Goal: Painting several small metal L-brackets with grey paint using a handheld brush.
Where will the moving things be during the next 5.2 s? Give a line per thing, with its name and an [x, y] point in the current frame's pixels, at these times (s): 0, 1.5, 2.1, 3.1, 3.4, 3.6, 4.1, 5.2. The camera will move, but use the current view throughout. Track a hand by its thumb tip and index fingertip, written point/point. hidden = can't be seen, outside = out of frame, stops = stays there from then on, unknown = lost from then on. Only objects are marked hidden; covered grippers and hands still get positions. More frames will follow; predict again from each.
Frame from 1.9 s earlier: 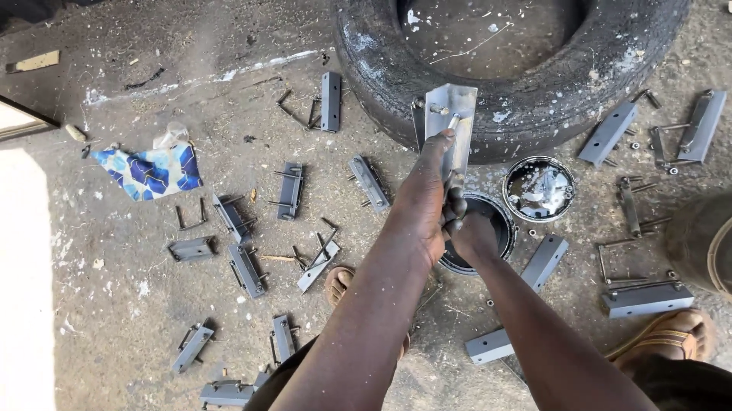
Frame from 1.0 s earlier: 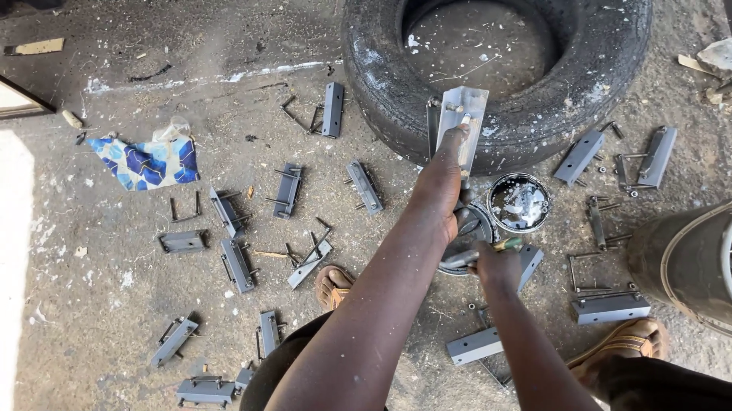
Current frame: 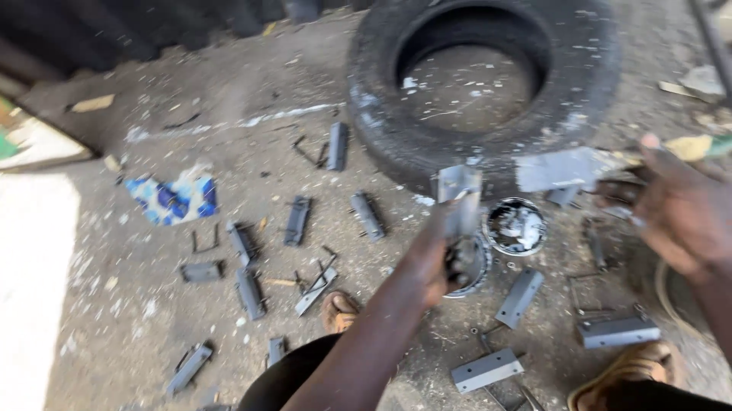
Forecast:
grey metal L-bracket with bolts: [460, 205] [487, 200] [485, 192] [443, 207] [441, 201] [441, 201] [438, 200] [435, 204]
paintbrush with yellow and green handle: [623, 162] [615, 132] [602, 134] [545, 194] [516, 196] [527, 188] [511, 198] [519, 204]
left hand: [461, 189]/[475, 220] [450, 205]/[482, 223] [449, 198]/[481, 222] [457, 202]/[398, 207] [461, 211]/[423, 218] [463, 203]/[414, 213] [456, 198]/[410, 213] [450, 197]/[401, 209]
right hand: [646, 144]/[630, 157] [613, 121]/[586, 146] [600, 118]/[585, 153] [535, 189]/[541, 208] [511, 199]/[515, 193] [528, 184]/[532, 178] [506, 204]/[511, 200] [512, 209]/[513, 199]

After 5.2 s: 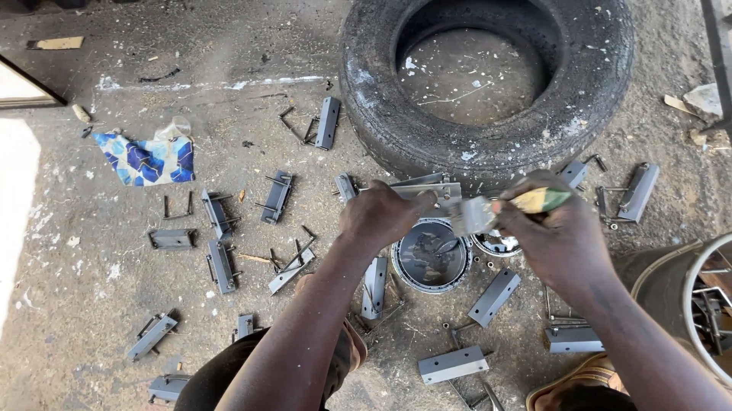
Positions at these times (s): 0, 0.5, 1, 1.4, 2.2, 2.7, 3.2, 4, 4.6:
grey metal L-bracket with bolts: [421, 196] [421, 198] [422, 200] [417, 205] [420, 195] [417, 191] [414, 186] [422, 204] [427, 211]
paintbrush with yellow and green handle: [509, 208] [542, 190] [504, 205] [514, 209] [529, 198] [519, 201] [519, 212] [521, 219] [556, 195]
left hand: [437, 190]/[385, 197] [436, 193]/[388, 202] [437, 191]/[391, 203] [440, 196]/[384, 202] [423, 179]/[390, 217] [417, 176]/[384, 208] [413, 174]/[382, 198] [431, 192]/[385, 218] [439, 205]/[403, 206]
right hand: [500, 212]/[503, 202] [532, 196]/[541, 183] [494, 204]/[496, 204] [507, 204]/[511, 210] [518, 200]/[519, 193] [511, 208]/[513, 196] [516, 220]/[507, 201] [518, 232]/[512, 219] [538, 199]/[541, 192]

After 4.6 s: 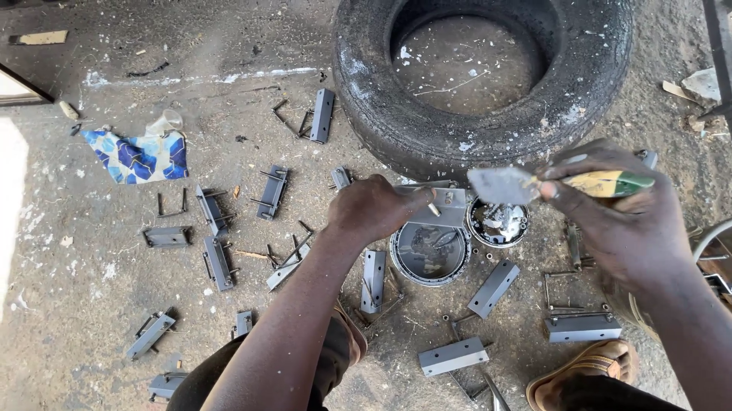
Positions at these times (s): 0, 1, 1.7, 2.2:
grey metal L-bracket with bolts: [426, 203] [415, 182] [403, 188] [404, 182]
paintbrush with yellow and green handle: [558, 185] [501, 198] [517, 197] [600, 165]
left hand: [438, 198]/[401, 199] [437, 182]/[377, 190] [429, 185]/[365, 183] [396, 154]/[368, 197]
right hand: [539, 190]/[543, 181] [564, 209]/[521, 195] [513, 197]/[507, 195] [589, 159]/[578, 183]

